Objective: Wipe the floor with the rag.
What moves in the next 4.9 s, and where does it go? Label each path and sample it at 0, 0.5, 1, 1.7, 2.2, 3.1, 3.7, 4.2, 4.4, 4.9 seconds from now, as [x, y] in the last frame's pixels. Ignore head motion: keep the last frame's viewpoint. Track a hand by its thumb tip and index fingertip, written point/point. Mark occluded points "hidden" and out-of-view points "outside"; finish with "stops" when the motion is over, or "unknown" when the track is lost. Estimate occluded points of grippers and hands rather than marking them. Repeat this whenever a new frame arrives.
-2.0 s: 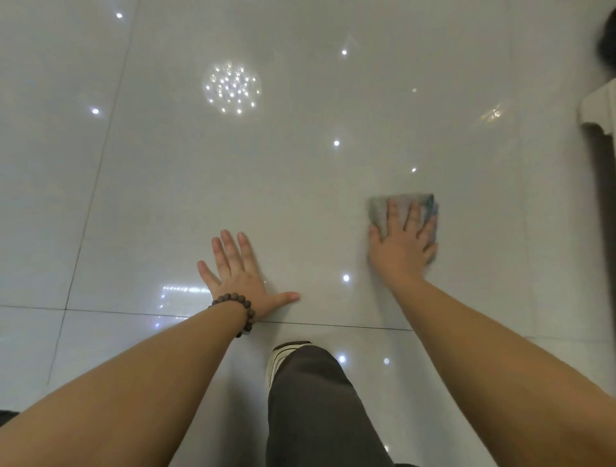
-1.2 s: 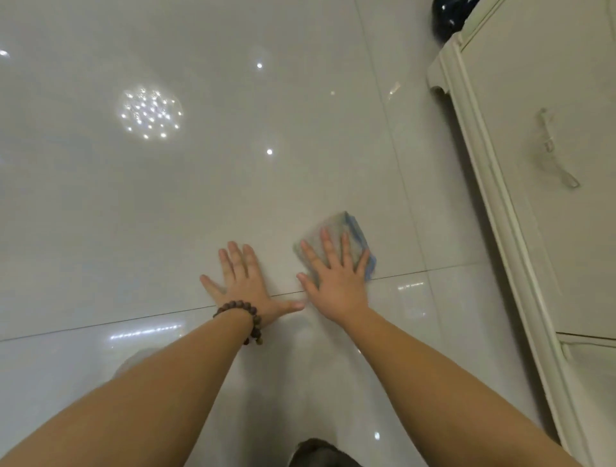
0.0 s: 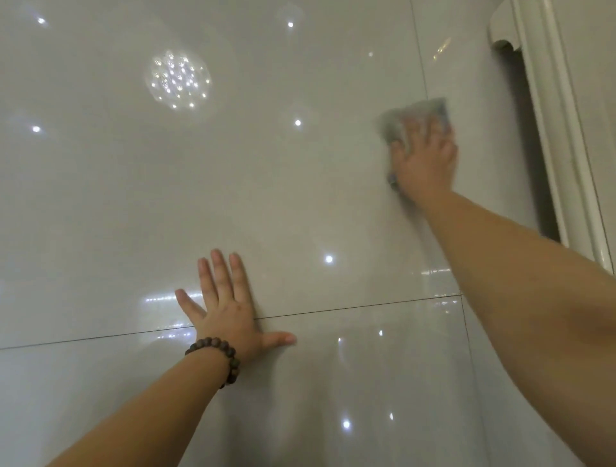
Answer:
grey rag with blue trim: [416, 133] [433, 219] [412, 293] [377, 339] [373, 367] [354, 317] [153, 372] [141, 382] [94, 412] [160, 350]
left hand: [303, 333]/[227, 254] [303, 334]/[226, 254] [303, 340]/[232, 256] [280, 340]/[227, 271] [187, 422]/[83, 390] outside outside outside outside outside
right hand: [396, 140]/[410, 119] [408, 228]/[424, 207] [379, 303]/[403, 279] [357, 370]/[365, 332] [338, 379]/[363, 346] [318, 325]/[346, 300] [141, 409]/[142, 354] [119, 402]/[133, 344] [63, 444]/[87, 380] [126, 364]/[154, 321]

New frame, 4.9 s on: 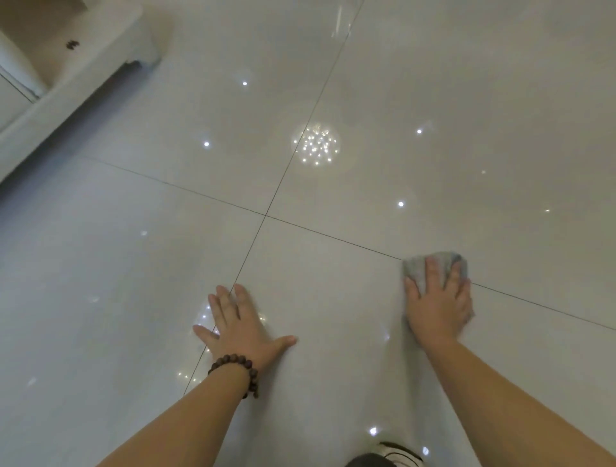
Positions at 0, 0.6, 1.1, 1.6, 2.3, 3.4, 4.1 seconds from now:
grey rag with blue trim: [435, 276] [321, 279] [293, 245] [241, 243] [276, 284] [195, 406] [254, 368]
left hand: [299, 334]/[234, 285] [300, 339]/[233, 278] [300, 337]/[231, 279] [297, 333]/[230, 279] [212, 430]/[116, 400] outside/[98, 456] outside/[100, 457]
right hand: [409, 276]/[430, 258] [297, 300]/[300, 271] [285, 266]/[276, 243] [230, 268]/[223, 246] [275, 308]/[265, 277] [196, 448]/[175, 414] [220, 410]/[228, 367]

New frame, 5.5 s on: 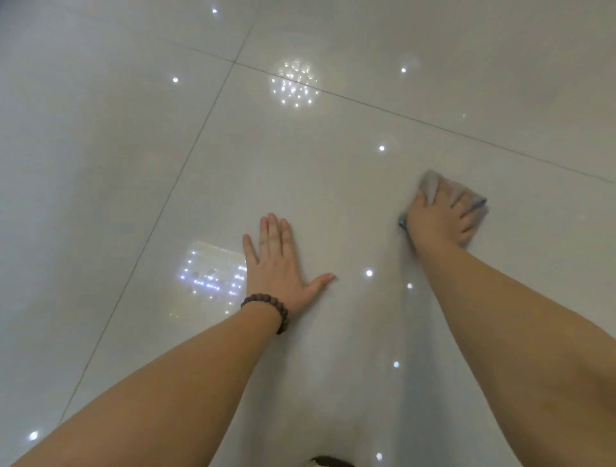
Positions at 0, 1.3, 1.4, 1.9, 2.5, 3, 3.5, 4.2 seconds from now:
grey rag with blue trim: [447, 201] [602, 389] outside [498, 361] [401, 338] outside outside outside
left hand: [331, 267]/[278, 218] [338, 294]/[298, 238] [350, 318]/[308, 257] [364, 359]/[319, 271] [333, 426]/[271, 329] [320, 428]/[269, 332] [321, 435]/[272, 336] [316, 433]/[269, 338]
right hand: [418, 195]/[441, 184] [572, 374]/[600, 365] [590, 390]/outside [479, 377]/[490, 348] [369, 360]/[372, 323] [510, 435]/[546, 431] outside outside

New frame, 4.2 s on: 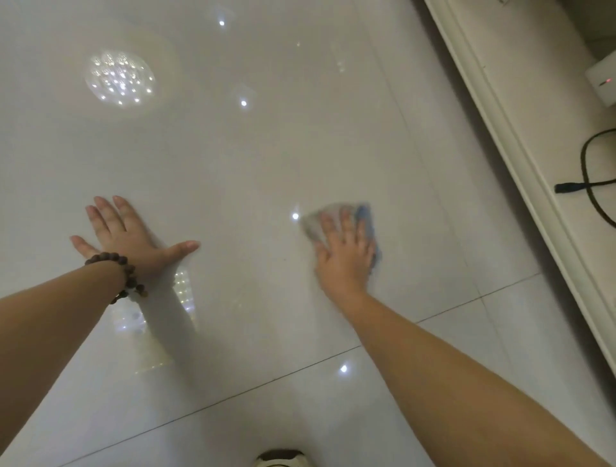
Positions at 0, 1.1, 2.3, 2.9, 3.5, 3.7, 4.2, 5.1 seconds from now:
grey rag with blue trim: [342, 230] [253, 274] [390, 254] [423, 257] [247, 199] [160, 218] [130, 154] outside
left hand: [201, 244]/[117, 200] [226, 330]/[151, 257] [302, 313]/[235, 242] [273, 310]/[215, 244] [125, 323]/outside [129, 328]/outside [122, 330]/outside outside
right hand: [323, 240]/[329, 213] [257, 299]/[239, 274] [386, 282]/[381, 253] [405, 271]/[413, 247] [231, 221]/[234, 195] [132, 243]/[137, 216] [106, 168]/[109, 142] outside

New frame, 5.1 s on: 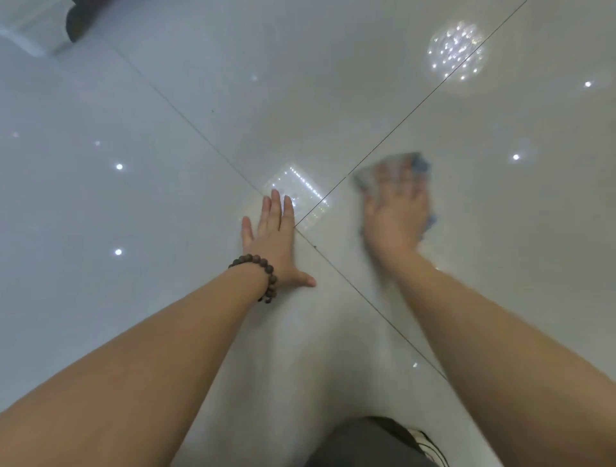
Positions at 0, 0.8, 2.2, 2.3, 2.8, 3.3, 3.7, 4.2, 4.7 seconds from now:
grey rag with blue trim: [395, 183] [469, 334] outside [590, 408] [571, 418] hidden hidden hidden hidden
left hand: [318, 283]/[283, 195] [434, 389]/[434, 287] [493, 397]/[490, 297] [493, 397]/[492, 299] [496, 355]/[498, 290] unknown
right hand: [389, 190]/[417, 158] [437, 346]/[454, 313] [591, 402]/[609, 387] [560, 398]/[571, 376] [573, 418]/[565, 389] unknown

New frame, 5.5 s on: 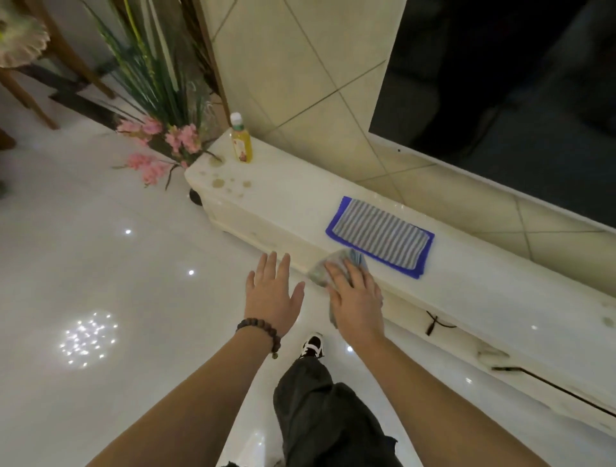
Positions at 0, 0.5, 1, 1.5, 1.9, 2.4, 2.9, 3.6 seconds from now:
grey rag with blue trim: [337, 272] [342, 191] [309, 171] [283, 160] [292, 193] [304, 196] stops
left hand: [301, 277]/[284, 250] [333, 192]/[338, 183] [300, 164]/[315, 161] [272, 156]/[269, 152] [283, 177]/[285, 178] [282, 208]/[287, 198] [289, 194]/[293, 191] [300, 199]/[301, 184]
right hand: [330, 284]/[330, 257] [335, 204]/[343, 184] [322, 169]/[324, 164] [313, 148]/[312, 150] [316, 184]/[317, 188] [310, 213]/[314, 204] [304, 202]/[310, 204] [304, 202]/[314, 191]

